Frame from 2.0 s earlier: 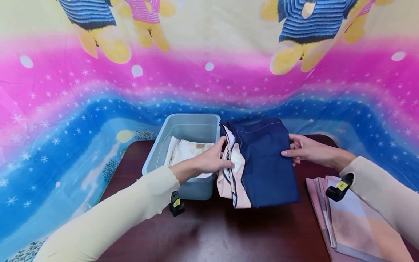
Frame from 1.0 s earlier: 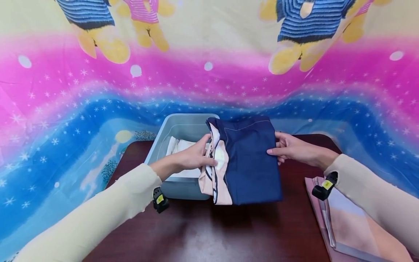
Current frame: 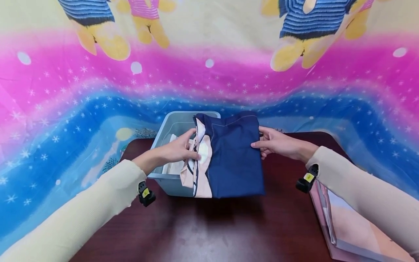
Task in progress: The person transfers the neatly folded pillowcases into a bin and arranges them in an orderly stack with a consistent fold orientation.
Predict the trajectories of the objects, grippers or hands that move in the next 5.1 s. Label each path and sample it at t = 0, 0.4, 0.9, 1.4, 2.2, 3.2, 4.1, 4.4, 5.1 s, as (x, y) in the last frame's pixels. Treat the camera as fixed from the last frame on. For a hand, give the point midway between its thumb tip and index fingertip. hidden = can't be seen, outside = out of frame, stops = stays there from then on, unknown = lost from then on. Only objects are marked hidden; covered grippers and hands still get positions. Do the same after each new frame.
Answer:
navy blue folded pillowcase: (225, 155) (217, 152) (208, 148) (199, 144) (188, 137) (187, 140) (186, 145) stops
left hand: (201, 140) (194, 137) (187, 134) (178, 129) (170, 119) (168, 124) (169, 137) (170, 138) (170, 141)
right hand: (250, 139) (243, 136) (234, 132) (225, 129) (215, 122) (215, 125) (213, 130) stops

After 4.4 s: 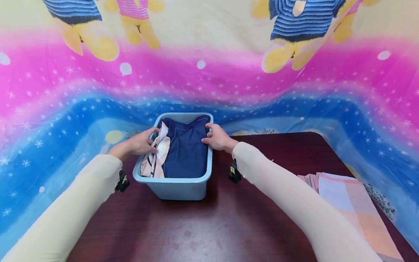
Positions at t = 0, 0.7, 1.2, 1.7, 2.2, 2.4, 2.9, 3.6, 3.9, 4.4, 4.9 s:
navy blue folded pillowcase: (179, 148) (181, 152) (179, 154) (185, 159) stops
left hand: (161, 141) (162, 143) (162, 145) (163, 150) (164, 147) (163, 146) (159, 142) (170, 148) (175, 150) (181, 154) (187, 155)
right hand: (204, 132) (204, 133) (204, 133) (202, 137) (202, 137) (202, 137) (208, 139) (221, 143) (227, 146) (235, 149) (244, 151)

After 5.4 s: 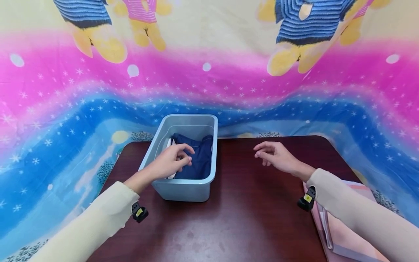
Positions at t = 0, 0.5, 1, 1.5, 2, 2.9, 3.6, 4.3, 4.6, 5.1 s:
pink and peach plaid folded pillowcase: (346, 231) (346, 231) (346, 231) (346, 231) (346, 231) (346, 231) (353, 220) (350, 220) (343, 215) (333, 211)
left hand: (195, 157) (200, 157) (205, 158) (214, 158) (225, 161) (241, 170) (252, 182) (256, 193) (255, 196) (256, 200)
right hand: (258, 152) (264, 153) (275, 154) (290, 156) (301, 160) (329, 173) (337, 187) (333, 188) (325, 184) (316, 180)

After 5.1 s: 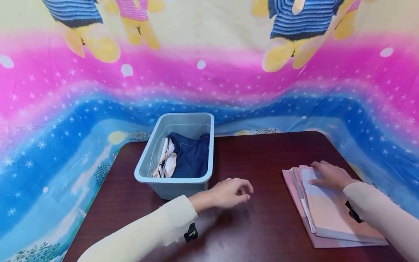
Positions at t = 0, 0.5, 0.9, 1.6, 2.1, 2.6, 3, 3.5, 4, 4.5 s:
pink and peach plaid folded pillowcase: (330, 205) (321, 201) (316, 200) (306, 194) (296, 188) (296, 187) (296, 187) (296, 187) (292, 189) (288, 191)
left hand: (254, 197) (251, 200) (250, 204) (251, 204) (254, 206) (254, 205) (253, 202) (251, 202) stops
right hand: (313, 175) (304, 172) (300, 170) (291, 167) (284, 163) (282, 159) (294, 159) (313, 171) (307, 176) (302, 182)

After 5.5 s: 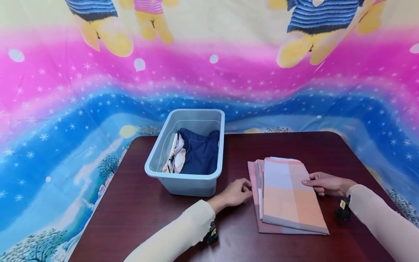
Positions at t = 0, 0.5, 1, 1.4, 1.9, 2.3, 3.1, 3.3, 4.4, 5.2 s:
left hand: (254, 191) (259, 184) (267, 187) (264, 182) (265, 181) (265, 182) (265, 183) (264, 183) (263, 183) (261, 182)
right hand: (309, 185) (309, 184) (307, 184) (307, 184) (309, 187) (308, 187) (308, 182) (308, 182) (309, 179) (307, 176)

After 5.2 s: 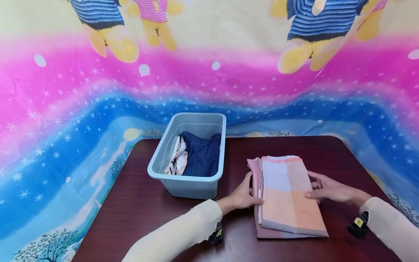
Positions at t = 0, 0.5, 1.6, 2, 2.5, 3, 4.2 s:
pink and peach plaid folded pillowcase: (286, 195) (285, 194) (285, 190) (284, 187) (284, 182) (280, 179) (268, 172)
left hand: (262, 185) (260, 184) (259, 179) (258, 177) (258, 170) (255, 167) (240, 156)
right hand: (308, 180) (307, 178) (308, 172) (307, 170) (308, 165) (306, 162) (293, 154)

